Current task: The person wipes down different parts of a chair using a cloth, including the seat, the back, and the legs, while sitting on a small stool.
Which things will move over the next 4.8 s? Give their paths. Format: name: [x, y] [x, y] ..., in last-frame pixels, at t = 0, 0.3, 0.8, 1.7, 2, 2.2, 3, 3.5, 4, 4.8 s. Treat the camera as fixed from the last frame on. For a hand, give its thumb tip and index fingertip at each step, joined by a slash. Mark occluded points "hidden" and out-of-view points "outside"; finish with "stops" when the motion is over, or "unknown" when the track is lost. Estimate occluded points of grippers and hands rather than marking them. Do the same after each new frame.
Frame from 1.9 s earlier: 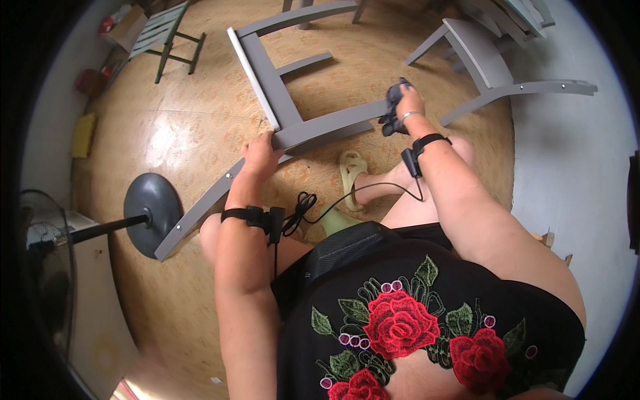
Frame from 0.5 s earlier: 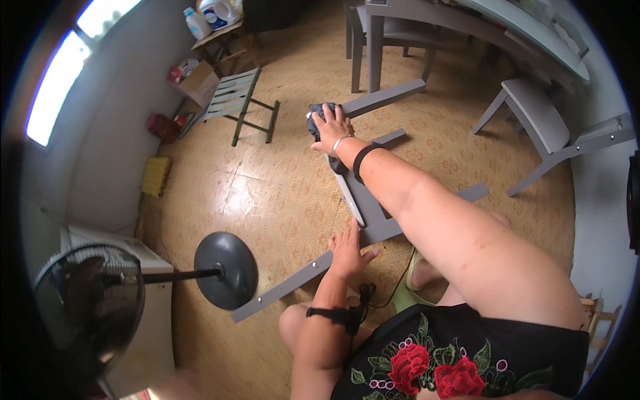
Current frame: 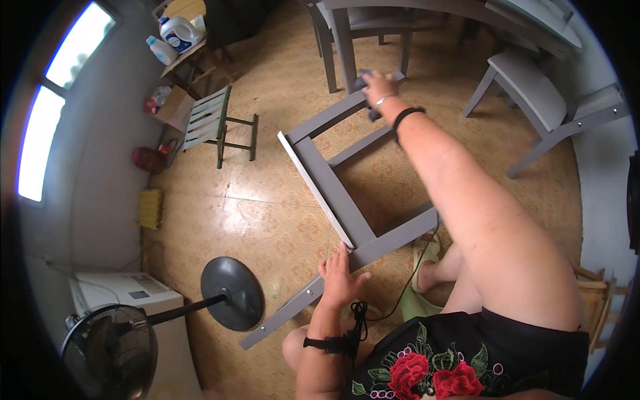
gray wooden chair: [352, 228] [356, 228] [353, 223] [339, 207] [346, 219] [334, 239] [354, 229] [346, 232] [353, 225] [344, 233]
dark gray cloth: [368, 90] [398, 87] [333, 129] [360, 225] [363, 249] [347, 244] [248, 318] [292, 281] [353, 233] [263, 305]
left hand: [368, 277]/[340, 243] [369, 277]/[342, 242] [369, 274]/[340, 241] [358, 248]/[335, 226] [358, 260]/[323, 236] [361, 268]/[342, 245] [254, 332]/[246, 330] [308, 292]/[289, 282] [360, 254]/[342, 234] [270, 314]/[254, 309]
right hand: [364, 89]/[363, 78] [393, 74]/[391, 64] [321, 115]/[321, 107] [374, 239]/[362, 227] [345, 243]/[341, 223] [345, 247]/[339, 229] [372, 241]/[359, 212] [368, 243]/[356, 212] [373, 242]/[359, 216] [372, 246]/[356, 213]

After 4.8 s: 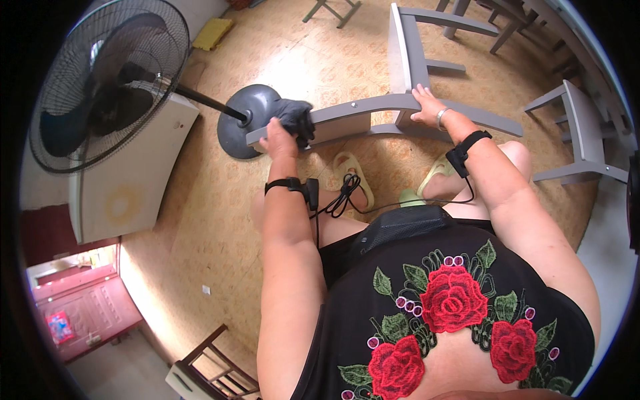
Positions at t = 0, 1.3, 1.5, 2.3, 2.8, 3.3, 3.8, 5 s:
gray wooden chair: [400, 98] [407, 86] [402, 100] [403, 99] [403, 95] [395, 95] [396, 95] [404, 76]
dark gray cloth: [293, 118] [407, 103] [349, 110] [314, 118] [350, 124] [300, 129] [307, 130] [337, 162]
left hand: [294, 130]/[283, 119] [396, 115]/[391, 100] [328, 108]/[323, 99] [326, 120]/[311, 110] [330, 98]/[328, 99] [273, 123]/[285, 114] [286, 124]/[301, 116] [328, 146]/[333, 146]
right hand: [416, 120]/[417, 90] [417, 121]/[420, 92] [414, 123]/[416, 93] [417, 121]/[422, 89] [420, 117]/[424, 87] [382, 117]/[375, 108] [377, 115]/[374, 110] [436, 56]/[430, 46]

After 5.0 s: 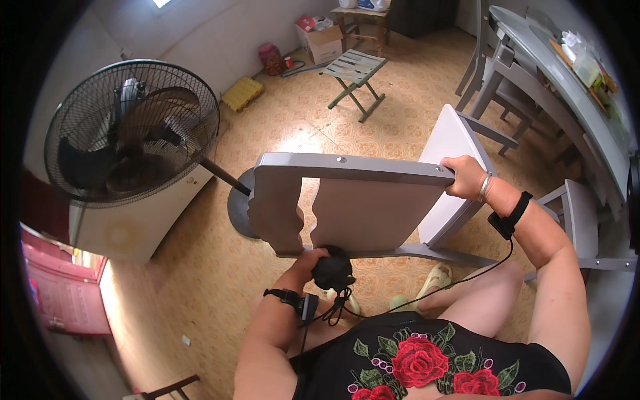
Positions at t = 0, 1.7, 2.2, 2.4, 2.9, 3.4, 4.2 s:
gray wooden chair: [410, 200] [459, 117] [483, 159] [488, 176] [458, 220] [519, 258] [519, 258]
dark gray cloth: [333, 270] [288, 117] [342, 114] [347, 143] [349, 230] [355, 255] [537, 256]
left hand: [327, 254]/[332, 253] [253, 84]/[266, 44] [327, 65]/[326, 32] [334, 99]/[334, 49] [336, 214]/[319, 142] [323, 249]/[329, 219] [471, 287]/[510, 260]
right hand: [445, 185]/[441, 172] [500, 155]/[504, 149] [488, 190]/[491, 189] [489, 194]/[493, 192] [475, 217]/[480, 209] [470, 245]/[466, 241] [549, 255]/[568, 237]

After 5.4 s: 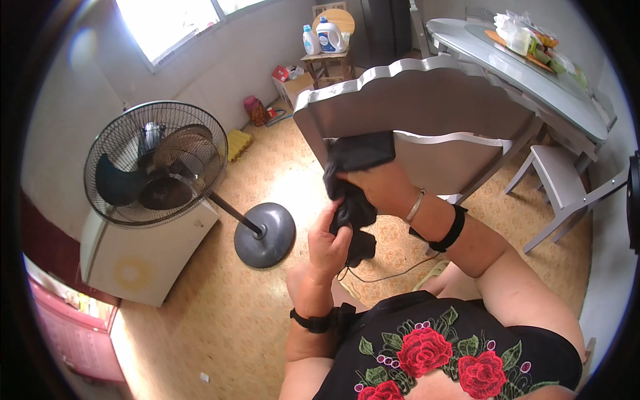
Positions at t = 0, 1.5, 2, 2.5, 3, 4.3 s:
dark gray cloth: [353, 190] [353, 112] [458, 122] [449, 130] [300, 138] [420, 172]
left hand: [343, 228]/[342, 201] [352, 132]/[336, 86] [451, 135]/[435, 91] [417, 137]/[412, 112] [314, 125]/[297, 104] [414, 177]/[403, 151]
right hand: [356, 177]/[339, 167] [388, 112]/[383, 84] [481, 136]/[475, 102] [474, 143]/[467, 109] [334, 137]/[310, 111] [427, 190]/[422, 172]

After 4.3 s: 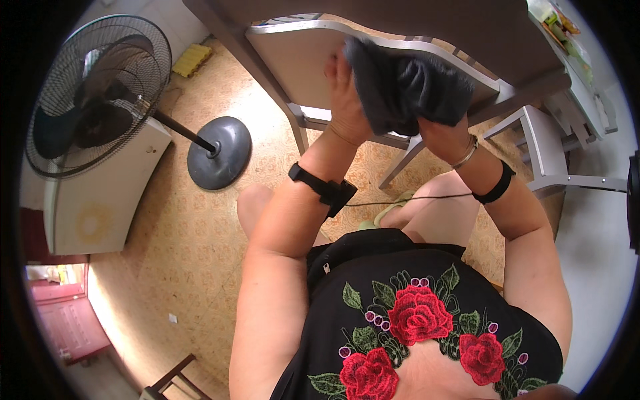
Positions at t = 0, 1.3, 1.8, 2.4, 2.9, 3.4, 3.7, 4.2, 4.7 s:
gray wooden chair: [375, 80] [375, 80] [375, 80] [375, 80] [375, 80] [355, 79] [344, 76] [341, 82] [344, 90]
dark gray cloth: [405, 88] [366, 133] [336, 126] [218, 65] [244, 40] [282, 95] [297, 125] [303, 141] [289, 153]
left hand: [396, 92]/[387, 59] [355, 135]/[354, 121] [330, 135]/[326, 129] [185, 78]/[178, 63] [249, 17]/[186, 15] [296, 98]/[267, 89] [307, 123]/[288, 117] [311, 146]/[300, 138] [281, 149]/[278, 153]
right hand: [411, 110]/[408, 88] [381, 138]/[379, 121] [354, 128]/[345, 119] [295, 101]/[296, 58] [389, 64]/[380, 38] [401, 54]/[403, 34] [404, 44]/[404, 32] [413, 47]/[410, 35] [397, 46]/[401, 37]

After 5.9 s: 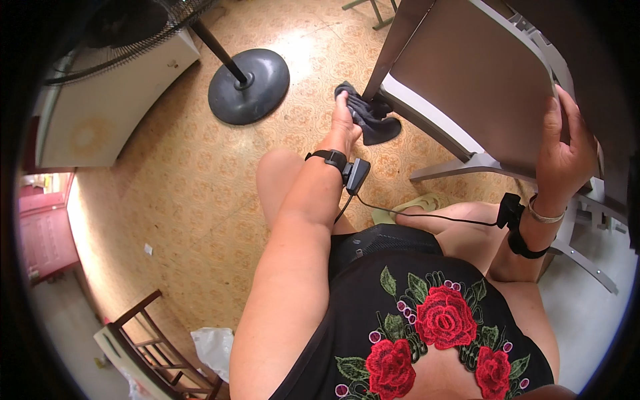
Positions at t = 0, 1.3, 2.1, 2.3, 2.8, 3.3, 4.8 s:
gray wooden chair: [470, 100] [455, 89] [471, 96] [463, 97] [462, 97] [470, 91] [501, 100]
dark gray cloth: [368, 115] [360, 129] [374, 101] [363, 110] [370, 93] [369, 73] [390, 75]
left hand: [345, 88]/[357, 90] [350, 116]/[355, 119] [374, 89]/[375, 91] [365, 108]/[366, 113] [375, 89]/[376, 95] [376, 71]/[371, 73] [378, 24]/[394, 18]
right hand: [554, 101]/[557, 90] [560, 112]/[564, 98] [566, 105]/[563, 101] [574, 112]/[570, 108] [579, 124]/[573, 119] [566, 113]/[563, 105] [564, 150]/[562, 144]

